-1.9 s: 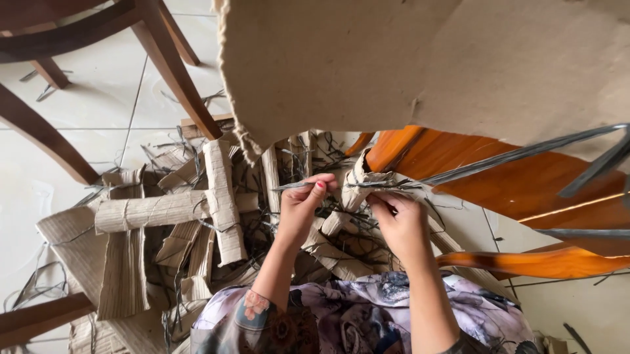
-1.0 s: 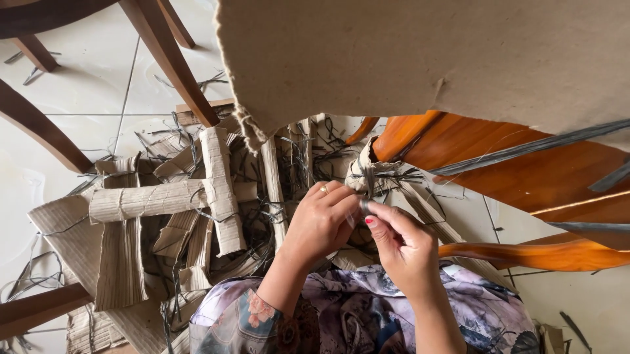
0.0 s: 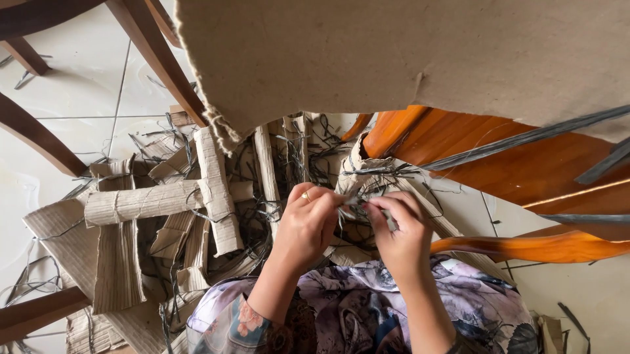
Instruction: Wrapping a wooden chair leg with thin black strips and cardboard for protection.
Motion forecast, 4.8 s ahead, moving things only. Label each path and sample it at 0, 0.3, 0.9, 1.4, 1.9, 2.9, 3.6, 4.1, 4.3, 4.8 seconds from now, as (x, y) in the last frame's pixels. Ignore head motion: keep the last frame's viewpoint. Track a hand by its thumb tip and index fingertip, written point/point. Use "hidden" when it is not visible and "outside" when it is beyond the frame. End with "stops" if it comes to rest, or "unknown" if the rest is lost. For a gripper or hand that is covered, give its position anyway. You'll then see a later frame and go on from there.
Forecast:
thin black plastic strip: (354, 205) (357, 214) (351, 213) (340, 200) (338, 190) (353, 203) (348, 208) (348, 207) (352, 207) (348, 201)
left hand: (337, 203)/(345, 204) (350, 220)/(352, 218) (345, 219)/(348, 219) (297, 179)/(314, 190) (311, 144)/(323, 154) (343, 187)/(344, 192) (346, 204)/(344, 199) (348, 203)/(344, 201) (344, 202)/(345, 200) (349, 209)/(346, 199)
right hand: (367, 200)/(368, 202) (364, 199)/(356, 200) (369, 209)/(372, 192) (357, 213)/(354, 201) (355, 227)/(347, 242) (364, 211)/(370, 223) (329, 242)/(333, 241) (322, 249)/(327, 251) (320, 246)/(324, 245) (353, 213)/(354, 208)

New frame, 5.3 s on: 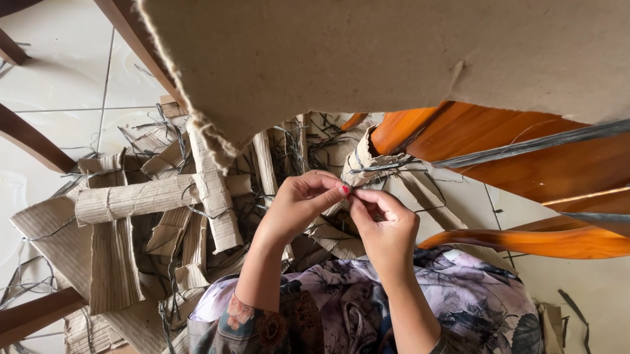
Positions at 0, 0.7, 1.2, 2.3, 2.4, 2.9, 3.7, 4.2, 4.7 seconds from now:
thin black plastic strip: hidden hidden hidden hidden hidden (337, 224) (351, 242) (356, 232) (356, 227)
left hand: (349, 192)/(349, 189) (339, 199)/(338, 197) (338, 202)/(341, 191) (330, 166)/(335, 170) (331, 167)/(337, 169) (313, 219)/(317, 207) (354, 261)/(344, 243) (338, 208)/(346, 219) (317, 204)/(331, 228)
right hand: (350, 197)/(353, 190) (352, 199)/(354, 193) (350, 197)/(358, 190) (386, 227)/(376, 220) (390, 230)/(383, 229) (360, 241)/(349, 228) (368, 239)/(362, 233) (369, 259)/(366, 247) (406, 267)/(407, 283)

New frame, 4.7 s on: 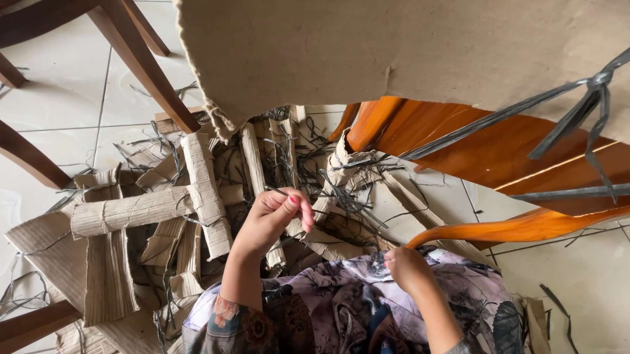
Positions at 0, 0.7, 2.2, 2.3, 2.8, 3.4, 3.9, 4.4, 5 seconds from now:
thin black plastic strip: (340, 224) (327, 230) (320, 218) (323, 218) (324, 211) (339, 212) (328, 202) (325, 211) (331, 218)
left hand: (300, 198)/(314, 220) (304, 199)/(314, 211) (280, 174)/(282, 191) (261, 172)/(262, 183) (277, 180)/(279, 198) (276, 166)/(282, 176) (314, 187)/(323, 176) (317, 211)/(318, 208) (332, 209)/(327, 203)
right hand: (391, 263)/(392, 278) (340, 252)/(334, 253) (347, 243)/(346, 258) (353, 239)/(352, 253) (347, 231)/(345, 210) (384, 234)/(384, 234) (345, 183)/(341, 189) (342, 197)/(342, 196) (332, 231)/(328, 232)

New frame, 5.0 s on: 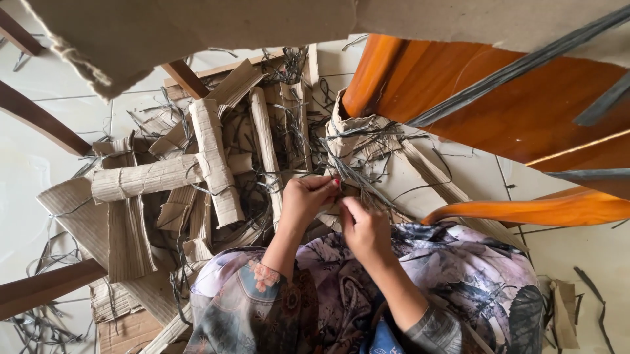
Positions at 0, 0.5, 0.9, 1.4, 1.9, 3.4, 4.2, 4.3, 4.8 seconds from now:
thin black plastic strip: (341, 193) (339, 197) (338, 196) (334, 194) (339, 204) (354, 185) (345, 193) (345, 193) (342, 187)
left hand: (341, 183)/(337, 177) (348, 186)/(342, 179) (340, 189)/(339, 183) (334, 199)/(337, 196) (327, 207)/(334, 208) (344, 181)/(342, 184) stops
right hand: (341, 207)/(337, 209) (335, 212)/(334, 215) (347, 194)/(344, 188) (335, 180)/(340, 187) (346, 187)/(350, 198) (369, 176)/(373, 183) (338, 207)/(338, 208) (337, 208)/(337, 209) (342, 183)/(352, 180)

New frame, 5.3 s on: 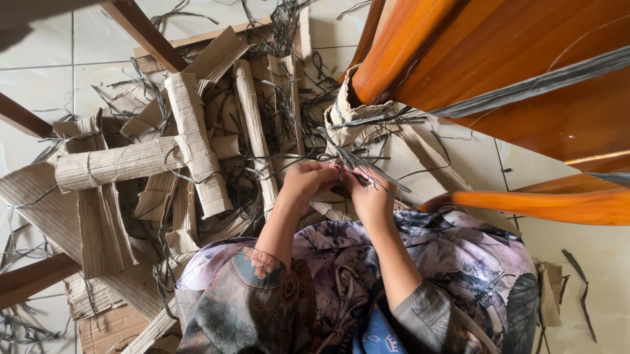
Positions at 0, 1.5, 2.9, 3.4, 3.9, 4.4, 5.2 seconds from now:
thin black plastic strip: (341, 174) (341, 174) (320, 200) (329, 200) (358, 159) (338, 149) (333, 185)
left hand: (339, 170)/(335, 168) (338, 178)/(337, 174) (295, 199)/(290, 198) (303, 203)/(312, 202) (292, 177)/(289, 166) (318, 150)/(323, 135) (326, 185)/(327, 181)
right hand: (343, 172)/(344, 169) (343, 168)/(344, 164) (345, 197)/(346, 190) (355, 200)/(348, 202) (424, 156)/(423, 156) (359, 140)/(357, 146) (339, 194)/(333, 198)

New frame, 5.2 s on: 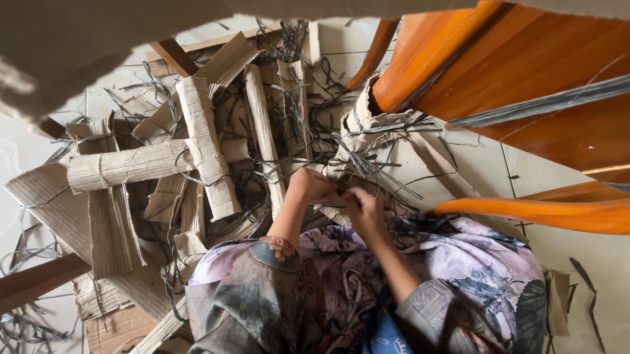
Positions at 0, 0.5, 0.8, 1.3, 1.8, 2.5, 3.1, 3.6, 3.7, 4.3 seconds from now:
thin black plastic strip: (341, 188) (341, 195) (341, 190) (342, 189) (332, 187) (335, 195) (335, 173) (336, 182) (333, 183) (336, 189)
left hand: (333, 188)/(334, 184) (340, 184)/(338, 185) (340, 185)/(337, 185) (337, 188)/(331, 184) (330, 195)/(328, 194) (320, 194)/(321, 197) (307, 161)/(311, 159) (326, 187)/(325, 187) (325, 188)/(314, 190) (333, 192)/(333, 187)
right hand: (346, 197)/(340, 200) (335, 206)/(328, 208) (334, 198)/(334, 192) (348, 192)/(345, 190) (332, 188)/(337, 191) (337, 197)/(342, 206) (349, 171)/(349, 190) (347, 187)/(349, 187) (343, 191)/(343, 187) (341, 188)/(337, 188)

